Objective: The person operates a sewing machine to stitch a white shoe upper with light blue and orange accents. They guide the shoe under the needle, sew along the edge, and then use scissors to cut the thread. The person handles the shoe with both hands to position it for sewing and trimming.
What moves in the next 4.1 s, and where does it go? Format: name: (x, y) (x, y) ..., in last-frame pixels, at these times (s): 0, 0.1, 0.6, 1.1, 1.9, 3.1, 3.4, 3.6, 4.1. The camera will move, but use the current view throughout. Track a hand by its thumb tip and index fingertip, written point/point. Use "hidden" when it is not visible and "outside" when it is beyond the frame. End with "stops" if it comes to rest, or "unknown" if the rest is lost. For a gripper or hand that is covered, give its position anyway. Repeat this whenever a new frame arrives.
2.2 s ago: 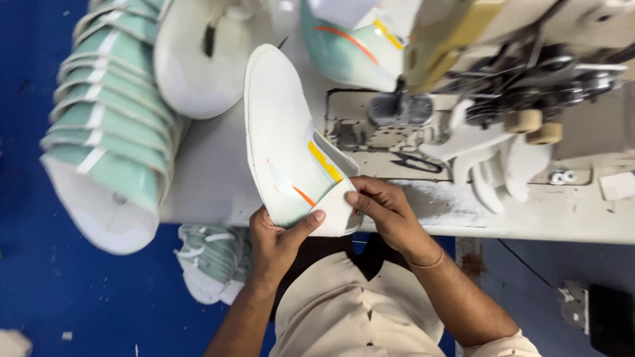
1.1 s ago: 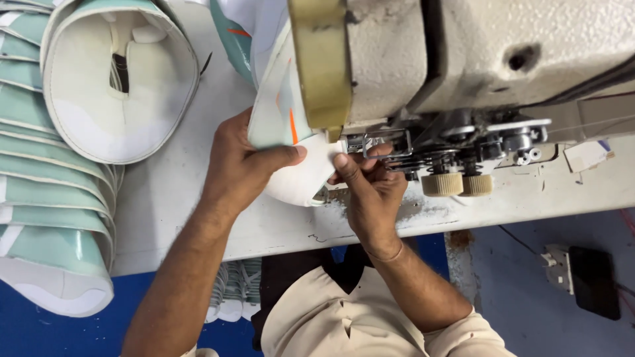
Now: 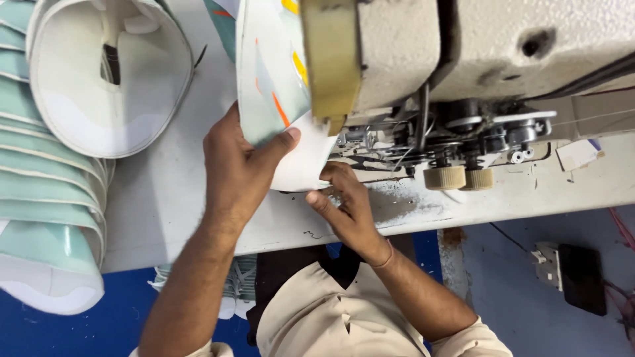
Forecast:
white and mint shoe upper with orange and yellow stripes: (280, 104) (279, 109) (292, 145) (295, 153) (294, 142) (290, 145) (285, 139) (284, 143) (294, 131)
left hand: (295, 130)/(282, 103) (296, 134)/(279, 109) (314, 170)/(282, 161) (308, 158)/(291, 181) (311, 141)/(291, 165) (305, 159)/(298, 128) (318, 148)/(301, 136) (309, 149)/(301, 142) (304, 119)/(298, 108)
right hand: (308, 197)/(311, 182) (313, 198)/(320, 191) (347, 207)/(346, 202) (368, 205)/(343, 203) (354, 189)/(346, 186) (344, 190)/(343, 179) (343, 191)/(345, 186) (347, 187)/(341, 182) (344, 175)/(344, 154)

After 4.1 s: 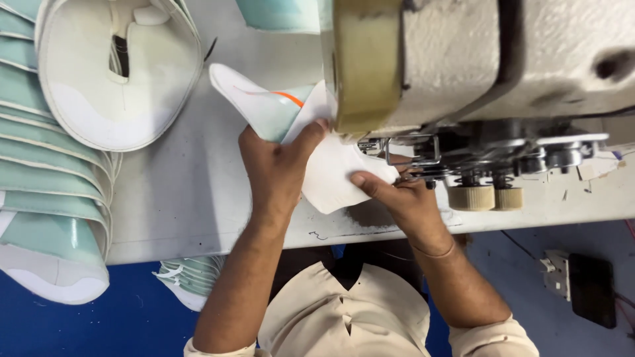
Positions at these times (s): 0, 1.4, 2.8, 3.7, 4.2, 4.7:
white and mint shoe upper with orange and yellow stripes: (308, 134) (312, 135) (292, 107) (290, 112) (265, 111) (289, 126)
left hand: (321, 123)/(314, 110) (348, 105)/(337, 48) (317, 131)/(290, 93) (319, 128)/(271, 103) (360, 158)/(289, 96) (353, 168)/(279, 126)
right hand: (360, 181)/(360, 159) (360, 182)/(345, 179) (323, 182)/(307, 186) (359, 174)/(346, 192) (328, 200)/(330, 190) (331, 203)/(334, 189)

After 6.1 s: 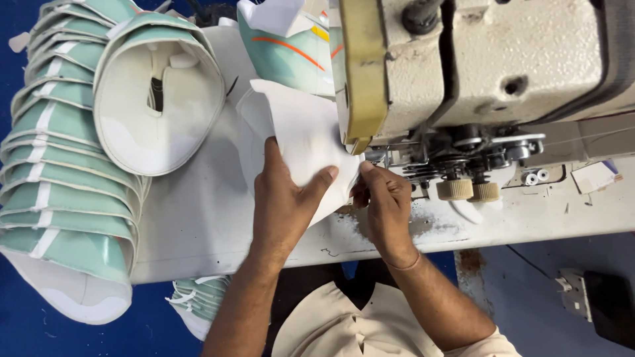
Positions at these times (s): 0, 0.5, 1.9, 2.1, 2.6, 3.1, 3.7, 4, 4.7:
white and mint shoe upper with orange and yellow stripes: (303, 144) (302, 138) (286, 146) (291, 149) (290, 136) (290, 140) (290, 156) (283, 165) (305, 171)
left hand: (334, 168)/(292, 139) (333, 162)/(293, 133) (335, 153)/(281, 132) (345, 159)/(293, 126) (353, 172)/(312, 142) (358, 170)/(326, 157) (345, 185)/(270, 144) (347, 202)/(301, 144) (336, 195)/(326, 148)
right hand: (369, 166)/(357, 191) (355, 193)/(368, 180) (381, 174)/(380, 141) (395, 182)/(402, 160) (395, 185)/(399, 177) (399, 180)/(401, 178) (386, 201)/(385, 194) (364, 205)/(364, 178) (372, 191)/(339, 199)

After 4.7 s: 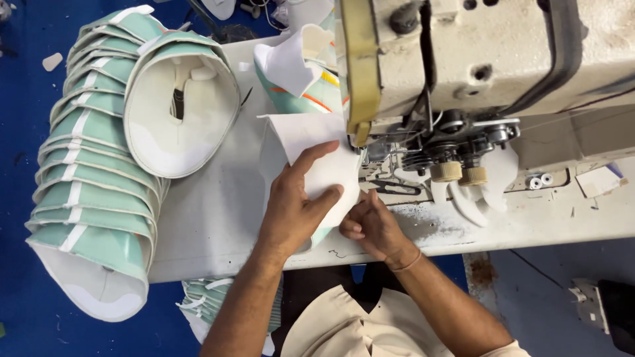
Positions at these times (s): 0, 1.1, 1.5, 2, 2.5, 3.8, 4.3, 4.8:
white and mint shoe upper with orange and yellow stripes: (313, 169) (318, 165) (318, 167) (315, 168) (318, 180) (325, 160) (326, 163) (321, 160)
left hand: (341, 188)/(333, 145) (348, 186)/(330, 166) (327, 183)/(327, 166) (332, 185)/(321, 163) (336, 192)/(330, 150) (336, 163)/(307, 136) (352, 169)/(340, 156) (342, 166)/(340, 155)
right hand: (376, 190)/(344, 198) (341, 201)/(336, 196) (371, 181)/(345, 190) (350, 184)/(343, 208) (358, 201)/(352, 205) (359, 186)/(365, 169) (366, 187)/(369, 171) (382, 172)/(387, 145)

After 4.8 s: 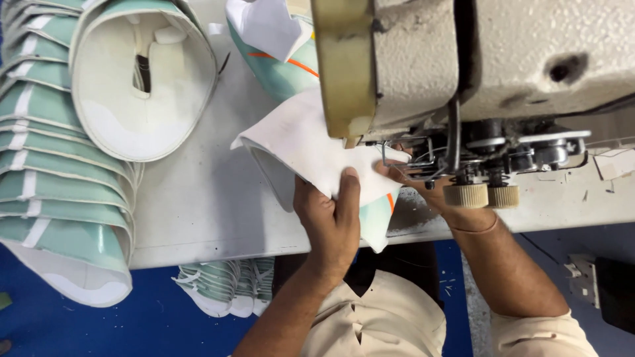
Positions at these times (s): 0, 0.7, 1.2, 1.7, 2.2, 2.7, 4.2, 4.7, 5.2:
white and mint shoe upper with orange and yellow stripes: (322, 159) (320, 150) (320, 151) (322, 139) (325, 135) (317, 127) (321, 154) (315, 154) (315, 148)
left hand: (350, 174)/(347, 159) (331, 153)/(329, 136) (333, 142)/(334, 125) (349, 149)/(340, 112) (336, 137)/(339, 115) (341, 172)/(329, 116) (333, 139)/(312, 139) (333, 129)/(313, 131) (329, 126)/(307, 127)
right hand: (395, 169)/(402, 134) (373, 176)/(359, 168) (367, 180)/(357, 182) (367, 177)/(351, 176) (364, 179)/(345, 182) (346, 187)/(332, 176) (384, 160)/(363, 176) (377, 167)/(360, 175) (375, 161)/(357, 169)

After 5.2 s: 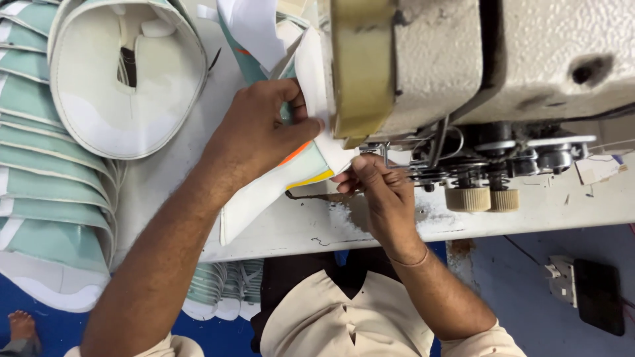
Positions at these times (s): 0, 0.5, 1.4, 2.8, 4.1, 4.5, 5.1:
white and mint shoe upper with orange and yellow stripes: (303, 149) (294, 141) (296, 141) (317, 158) (305, 23) stops
mint shoe upper with cream lining: (128, 75) (128, 75) (128, 75) (128, 75) (128, 75) (139, 69) (153, 238)
left hand: (318, 126)/(295, 126) (313, 110)/(295, 104) (306, 117)/(287, 122) (311, 114)/(284, 121) (181, 110)/(150, 98) (90, 74)/(80, 74) (110, 229)/(91, 199)

